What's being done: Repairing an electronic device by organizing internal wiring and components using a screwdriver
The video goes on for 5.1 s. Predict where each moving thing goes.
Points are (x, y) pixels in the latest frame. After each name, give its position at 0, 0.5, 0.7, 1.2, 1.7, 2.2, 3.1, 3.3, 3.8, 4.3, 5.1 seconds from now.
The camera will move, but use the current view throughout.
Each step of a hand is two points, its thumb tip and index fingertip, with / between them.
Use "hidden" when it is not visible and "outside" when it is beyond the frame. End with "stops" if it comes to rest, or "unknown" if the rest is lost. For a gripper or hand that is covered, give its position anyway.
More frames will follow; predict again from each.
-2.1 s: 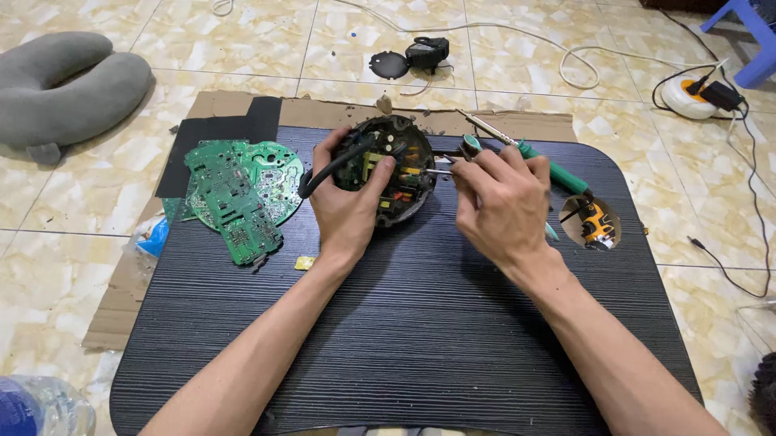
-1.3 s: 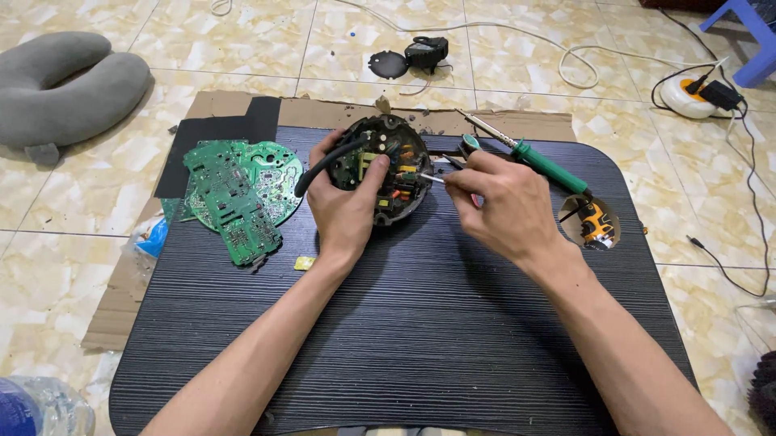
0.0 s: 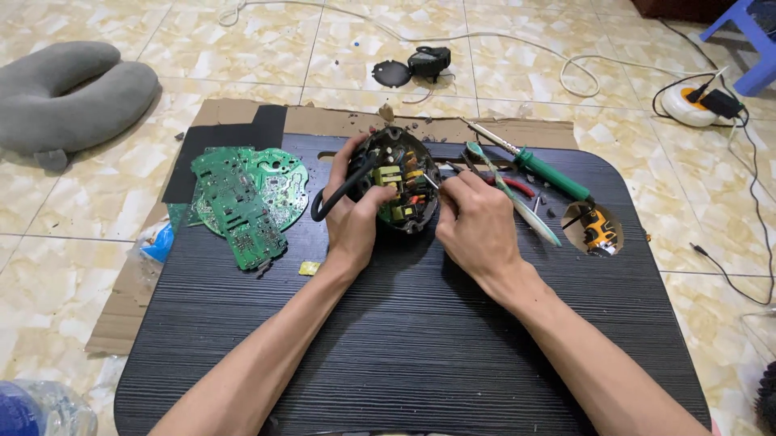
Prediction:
left hand: (392, 187)/(363, 133) (390, 189)/(352, 142) (390, 187)/(350, 145) (387, 187)/(350, 148) (388, 190)/(352, 148) (387, 187)/(351, 149) (396, 191)/(361, 139) (395, 190)/(363, 139) (393, 192)/(357, 140) (400, 194)/(369, 135) (391, 189)/(355, 139)
right hand: (443, 196)/(440, 198) (438, 197)/(435, 192) (438, 194)/(437, 189) (435, 189)/(438, 187) (439, 197)/(440, 195) (438, 191)/(439, 188) (447, 185)/(453, 186) (455, 185)/(458, 186) (451, 186)/(455, 185) stops

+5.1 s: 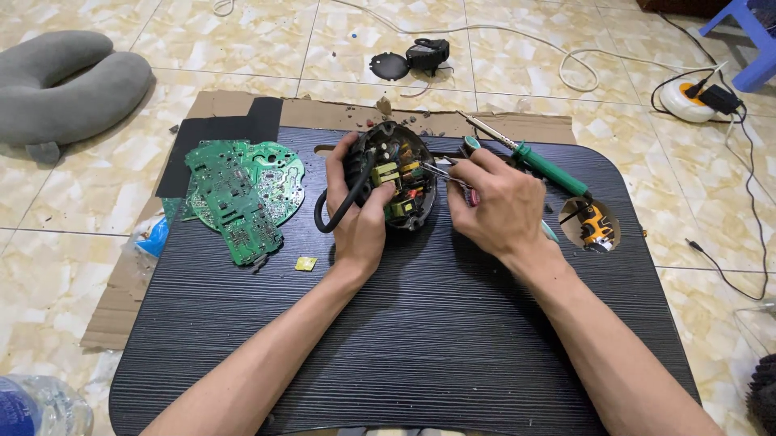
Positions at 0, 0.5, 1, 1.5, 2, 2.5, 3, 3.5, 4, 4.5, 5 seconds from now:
left hand: (390, 183)/(353, 132) (395, 187)/(359, 134) (396, 189)/(362, 139) (395, 188)/(359, 138) (400, 191)/(366, 139) (400, 192)/(365, 136) (402, 192)/(367, 139) (400, 188)/(366, 138) (401, 191)/(365, 138) (408, 190)/(371, 135) (410, 193)/(375, 136)
right hand: (447, 179)/(454, 182) (453, 179)/(454, 186) (458, 183)/(462, 180) (461, 185)/(465, 193) (466, 185)/(466, 182) (468, 181)/(461, 178) (462, 177)/(458, 178) (454, 178)/(454, 174) (464, 179)/(463, 179) (460, 180)/(458, 184) (457, 178)/(454, 184)

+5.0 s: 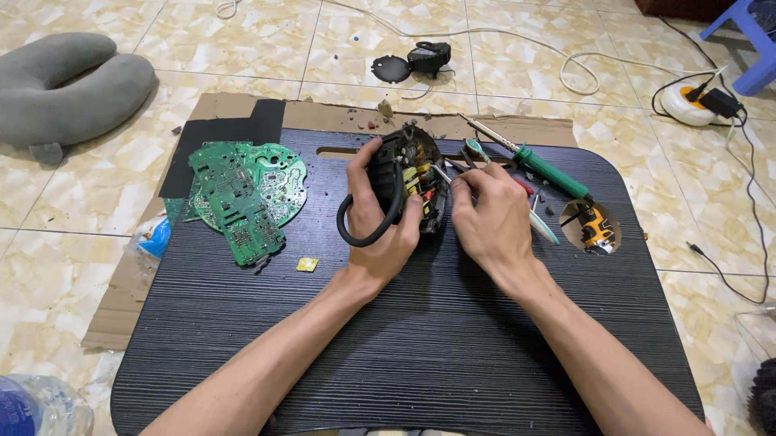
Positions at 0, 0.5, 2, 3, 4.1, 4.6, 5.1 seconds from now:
small screwdriver with metal shaft: (455, 184) (456, 181) (456, 181) (458, 175) (456, 188) (446, 200) (455, 193)
left hand: (412, 195)/(378, 139) (410, 197)/(378, 140) (401, 188)/(367, 145) (384, 150)/(370, 137) (317, 105)/(362, 129) (371, 142)/(354, 139) (366, 138)/(353, 137)
right hand: (458, 180)/(455, 187) (458, 180)/(460, 185) (453, 181)/(457, 183) (463, 179)/(464, 180) (457, 190)/(453, 190) (443, 200)/(440, 199) (455, 193)/(452, 195)

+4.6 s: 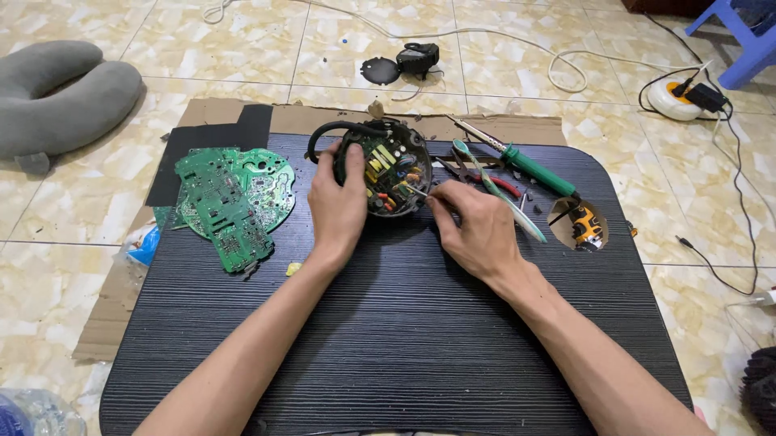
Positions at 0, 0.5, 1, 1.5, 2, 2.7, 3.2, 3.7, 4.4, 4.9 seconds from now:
round black device housing with circuit board and cable: (383, 168) (380, 171) (376, 168) (363, 166) (373, 167) stops
left hand: (356, 144)/(340, 141) (351, 140)/(339, 139) (387, 157)/(337, 131) (376, 154)/(318, 129) (389, 158)/(334, 125) (385, 154)/(333, 129) (390, 157)/(340, 127) (380, 155)/(328, 134) stops
right hand: (431, 200)/(428, 199) (442, 193)/(439, 195) (436, 197)/(437, 198) (431, 199)/(433, 202) (438, 201)/(442, 206) (438, 204)/(447, 214) (439, 213)/(443, 225) (429, 209)/(430, 215) stops

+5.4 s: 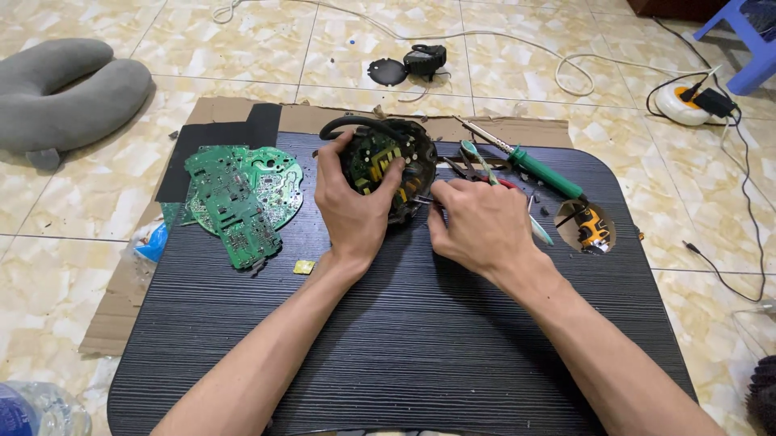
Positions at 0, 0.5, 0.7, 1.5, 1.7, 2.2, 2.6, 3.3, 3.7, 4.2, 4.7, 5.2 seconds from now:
small screwdriver with metal shaft: (438, 205) (441, 200) (438, 201) (454, 175) (435, 193) (431, 196) (429, 195) (427, 196) (430, 192) (430, 193) (430, 190) (432, 178)
left hand: (402, 159)/(348, 133) (406, 158)/(351, 129) (402, 156)/(349, 129) (382, 151)/(329, 139) (383, 150)/(330, 138) (384, 152)/(330, 140) (385, 152)/(330, 141) (386, 153)/(332, 140) (388, 151)/(332, 138) (387, 151)/(334, 140) (385, 151)/(330, 139) (382, 150)/(326, 141)
right hand: (433, 210)/(442, 207) (443, 209)/(446, 207) (440, 207)/(443, 207) (451, 178)/(449, 172) (436, 198)/(429, 189) (431, 200)/(426, 191) (433, 201)/(424, 185) (426, 202)/(419, 197) (432, 190)/(426, 197) (433, 195)/(426, 194) (430, 191)/(427, 191) (434, 185)/(426, 180)

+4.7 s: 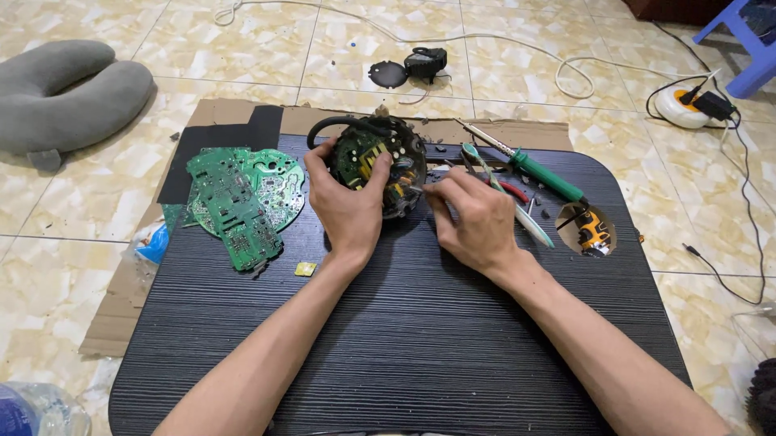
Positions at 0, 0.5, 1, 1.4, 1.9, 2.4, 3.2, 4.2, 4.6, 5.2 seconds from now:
small screwdriver with metal shaft: (430, 193) (432, 181) (423, 191) (424, 192) (430, 192) (431, 199) (441, 186) (436, 198) (445, 188) (435, 200)
left hand: (386, 154)/(331, 142) (383, 153)/(327, 144) (385, 154)/(332, 145) (390, 155)/(335, 142) (381, 154)/(325, 146) (390, 154)/(334, 139) (389, 154)/(335, 137) (405, 162)/(358, 138) (399, 160)/(351, 141) (405, 163)/(356, 140)
right hand: (431, 194)/(427, 194) (434, 188)/(427, 183) (426, 197)/(417, 190) (426, 197)/(418, 198) (433, 197)/(425, 195) (432, 198)/(426, 199) (444, 187)/(436, 184) (445, 211)/(435, 201) (444, 192)/(440, 188) (441, 208)/(436, 204)

